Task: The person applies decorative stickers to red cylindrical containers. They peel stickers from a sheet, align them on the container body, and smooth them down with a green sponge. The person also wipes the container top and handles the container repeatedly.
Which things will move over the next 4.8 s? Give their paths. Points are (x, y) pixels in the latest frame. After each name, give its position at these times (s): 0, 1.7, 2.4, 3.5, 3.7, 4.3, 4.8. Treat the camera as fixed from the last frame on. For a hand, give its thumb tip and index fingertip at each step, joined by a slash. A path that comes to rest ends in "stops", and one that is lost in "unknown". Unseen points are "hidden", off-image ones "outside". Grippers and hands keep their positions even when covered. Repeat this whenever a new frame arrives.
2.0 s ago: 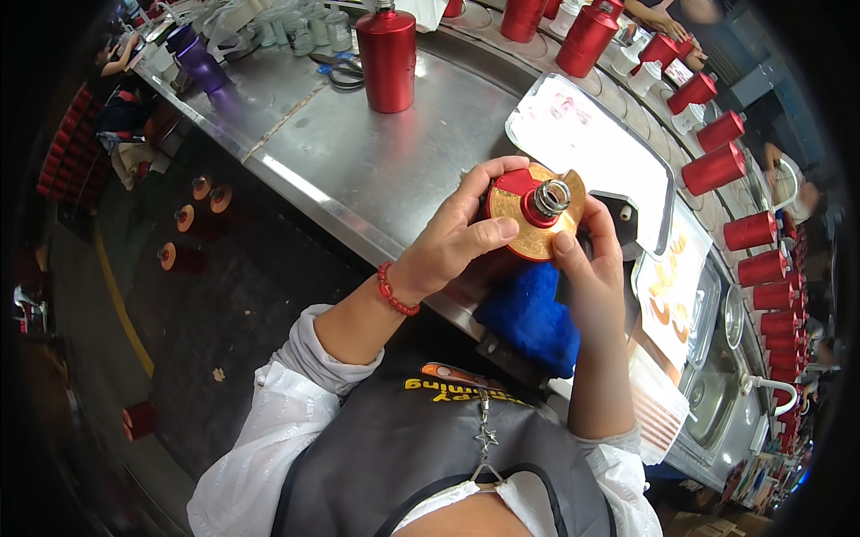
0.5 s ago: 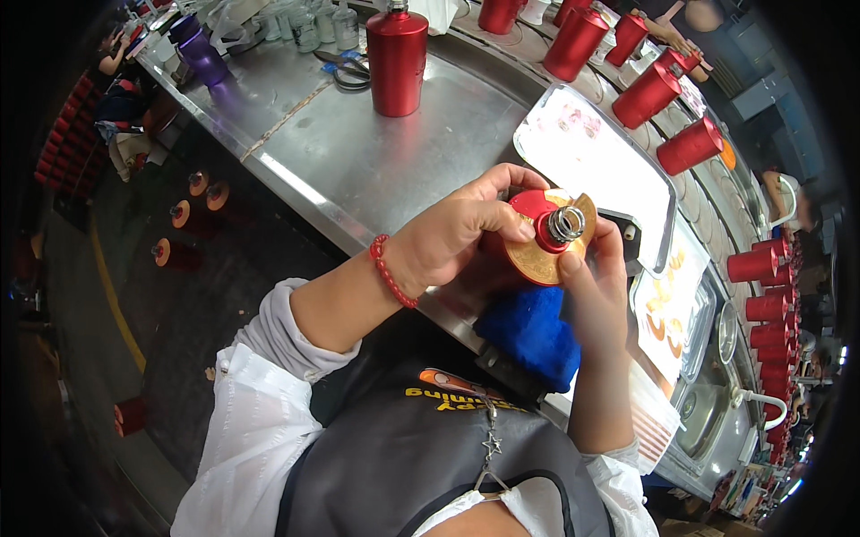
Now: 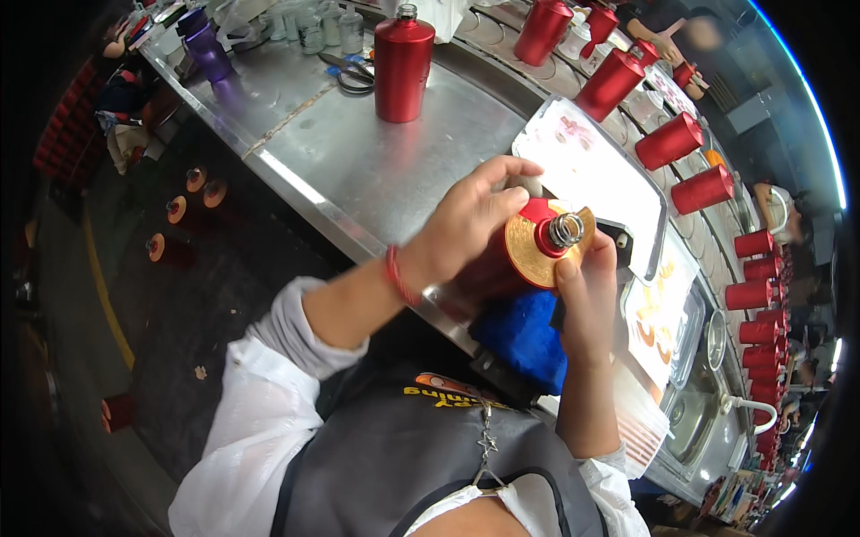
red cylindrical bottle: (521, 255) (430, 132) (431, 110) (379, 66) (359, 56) (339, 42) (322, 28)
gold ring sticker: (539, 260) (424, 132) (439, 109) (389, 64) (369, 55) (346, 41) (328, 29)
left hand: (529, 216)/(539, 181) (413, 161)/(405, 123) (405, 105)/(396, 59) (358, 52)/(363, 16) (341, 41)/(350, 11) (323, 31)/(335, 1) (302, 40)/(305, 16)
right hand: (558, 259)/(570, 228) (445, 136)/(483, 97) (464, 107)/(485, 82) (421, 50)/(437, 45) (401, 37)/(420, 35) (375, 22)/(394, 20) (354, 15)/(372, 12)

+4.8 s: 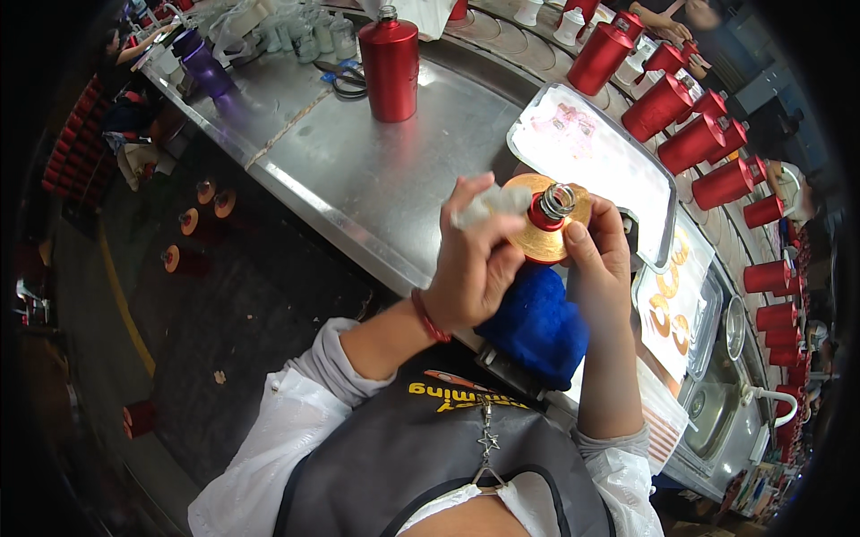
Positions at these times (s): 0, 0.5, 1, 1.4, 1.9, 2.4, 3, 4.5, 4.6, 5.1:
red cylindrical bottle: (532, 232) (471, 195) (430, 168) (402, 160) (353, 141) (344, 132) (343, 132) (341, 117) (345, 120) (316, 105)
gold ring sticker: (543, 239) (488, 200) (443, 172) (405, 160) (363, 138) (351, 130) (352, 130) (346, 116) (352, 119) (325, 102)
green scraper sponge: hidden hidden hidden hidden hidden hidden hidden (320, 115) (317, 133) (325, 113)
left hand: (525, 259)/(520, 219) (474, 232)/(484, 222) (428, 215)/(415, 174) (409, 166)/(393, 117) (327, 117)/(352, 88) (339, 128)/(345, 89) (338, 129)/(343, 91) (351, 154)/(334, 82) (359, 152)/(331, 86) (307, 100)/(332, 77)
right hand: (570, 224)/(566, 199) (507, 179)/(514, 167) (476, 142)/(475, 141) (440, 144)/(452, 145) (415, 139)/(421, 120) (367, 137)/(394, 100) (368, 137)/(392, 99) (344, 135)/(324, 111) stops

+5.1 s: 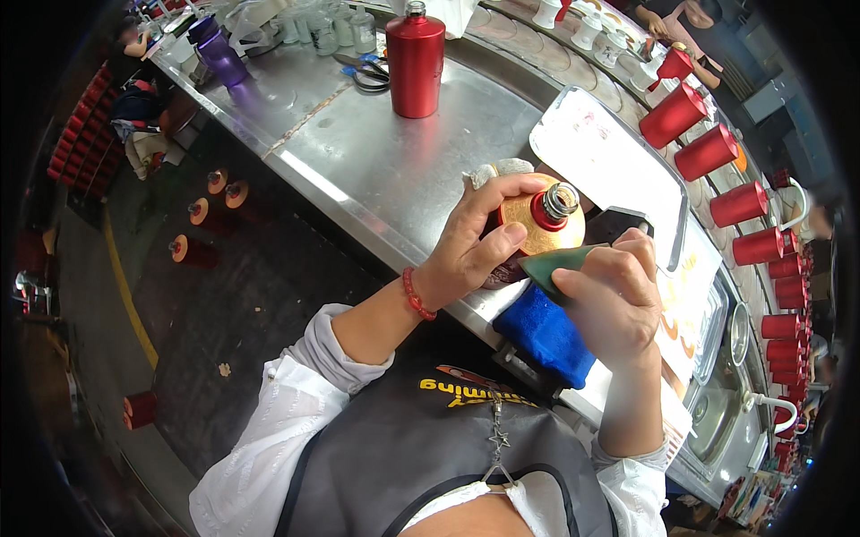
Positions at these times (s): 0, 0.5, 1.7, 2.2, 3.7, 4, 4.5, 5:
red cylindrical bottle: (524, 232) (494, 200) (441, 160) (424, 147) (385, 117) (374, 114) (372, 108) (363, 103)
gold ring sticker: (540, 235) (499, 202) (433, 160) (417, 146) (375, 111) (366, 106) (359, 101) (349, 96)
green scraper sponge: (555, 267) (542, 231) (506, 142) (501, 116) (439, 90) (442, 78) (429, 79) (414, 79)
left hand: (520, 229)/(536, 183) (489, 222)/(486, 147) (430, 167)/(432, 108) (406, 148)/(428, 107) (361, 110)/(385, 84) (342, 98)/(382, 78) (346, 100)/(376, 76) (340, 91)/(364, 69)
right hand: (564, 297)/(561, 276) (539, 246)/(546, 216) (497, 105)/(503, 91) (469, 89)/(477, 75) (406, 58)/(413, 49) (402, 49)/(409, 39) (386, 54)/(392, 43) (379, 51)/(387, 43)

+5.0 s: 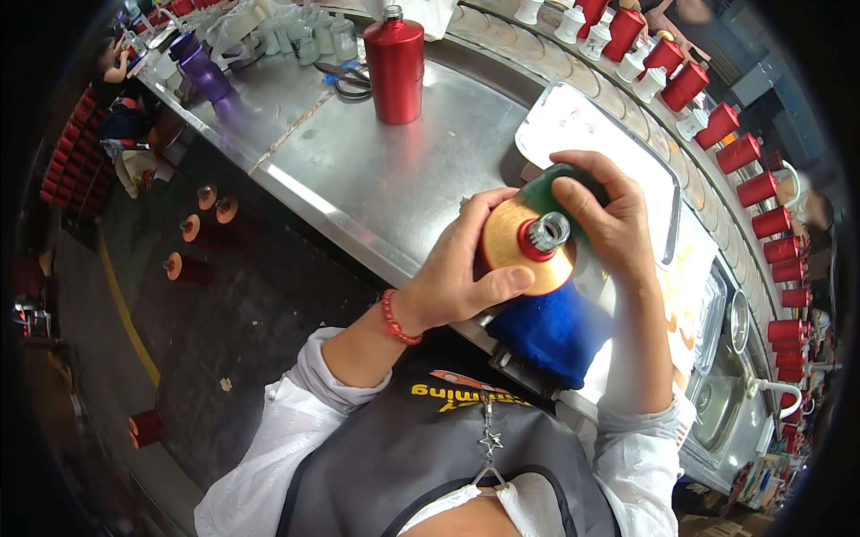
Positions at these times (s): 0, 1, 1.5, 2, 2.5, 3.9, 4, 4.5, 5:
red cylindrical bottle: (519, 252) (507, 226) (492, 210) (483, 194) (519, 232) (534, 229) stops
gold ring sticker: (523, 263) (514, 235) (494, 215) (489, 196) hidden hidden hidden hidden hidden
green scraper sponge: (551, 191) (518, 161) (546, 228) (487, 238) (577, 274) (494, 191) stops
translucent printed label sticker: hidden hidden hidden hidden hidden (554, 133) (556, 136) (542, 120) (542, 87)
left hand: (529, 273)/(519, 194) (506, 231)/(514, 174) (481, 236)/(489, 153) (499, 237)/(450, 146) (551, 177)/(545, 183) (507, 114)/(504, 105) (510, 115)/(503, 111) (502, 111)/(495, 103) (546, 74)/(541, 78)
right hand: (561, 182)/(559, 159) (525, 138)/(522, 121) (537, 242)/(546, 221) (488, 239)/(486, 212) (584, 282)/(577, 226) (571, 129)/(560, 127) (578, 125)/(570, 124) (535, 100)/(547, 103) (568, 71)/(576, 73)

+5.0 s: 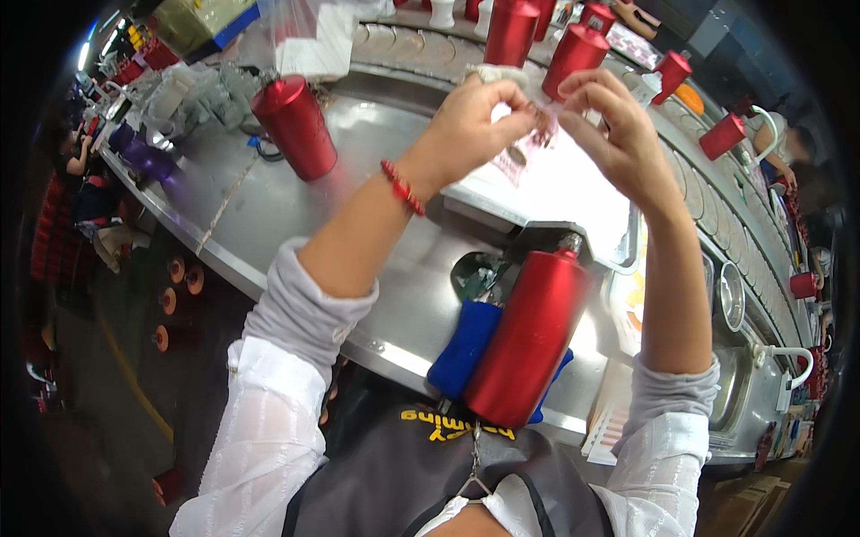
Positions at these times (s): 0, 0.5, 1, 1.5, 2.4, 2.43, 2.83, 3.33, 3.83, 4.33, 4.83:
translucent printed label sticker: (527, 141) (566, 240) (574, 315) (595, 335) (612, 165) (605, 164) (618, 186) (658, 361) (546, 341) (543, 352) (552, 358)
left hand: (531, 121)/(523, 123) (570, 214)/(554, 213) (591, 290)/(580, 280) (611, 330)/(604, 295) (560, 213)/(568, 181) (549, 225)/(557, 192) (487, 421)/(507, 305) (498, 404)/(512, 317) (525, 406)/(504, 291) (536, 366)/(535, 304) (548, 331)/(553, 300)
right hand: (562, 117)/(573, 115) (595, 230)/(602, 226) (618, 310)/(596, 307) (626, 310)/(636, 304) (614, 148)/(622, 144) (609, 150)/(616, 148) (631, 157)/(639, 155) (693, 366)/(697, 339) (569, 302)/(578, 304) (569, 317)/(577, 306) (597, 328)/(608, 326)

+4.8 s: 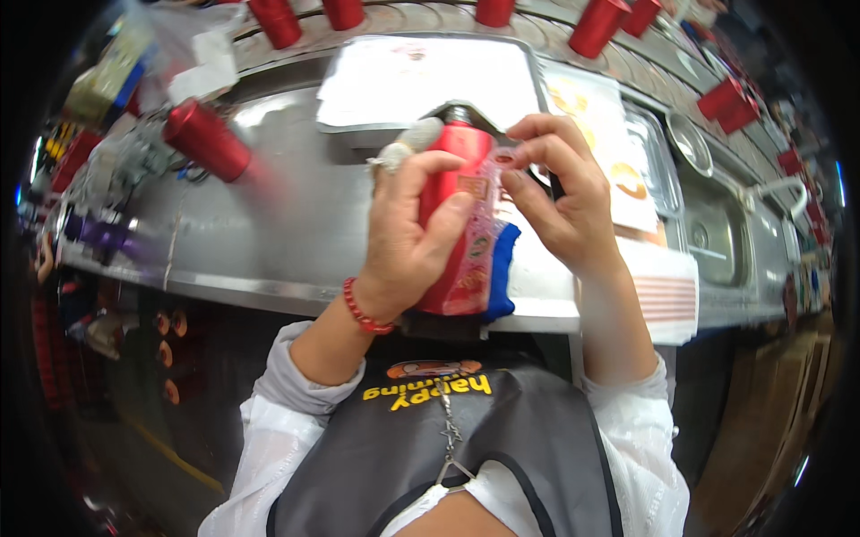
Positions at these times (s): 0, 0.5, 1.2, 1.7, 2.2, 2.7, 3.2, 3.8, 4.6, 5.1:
translucent printed label sticker: (481, 228) (645, 138) (636, 125) (483, 220) (468, 223) (461, 226) (459, 225) (458, 223) stops
left hand: (460, 199)/(455, 170) (431, 235)/(416, 185) (425, 224)/(422, 184) (426, 267)/(411, 200) (457, 296)/(418, 199) (465, 230)/(454, 161) (472, 231)/(458, 155) (468, 231)/(461, 155) (450, 271)/(434, 154) (444, 298)/(432, 159)
right hand: (511, 176)/(522, 169) (647, 115)/(653, 116) (657, 117)/(667, 120) (505, 150)/(515, 146) (487, 141)/(495, 136) (477, 203)/(476, 156) (473, 213)/(473, 162) (476, 217)/(475, 166) (478, 246)/(506, 151) (473, 294)/(500, 169)

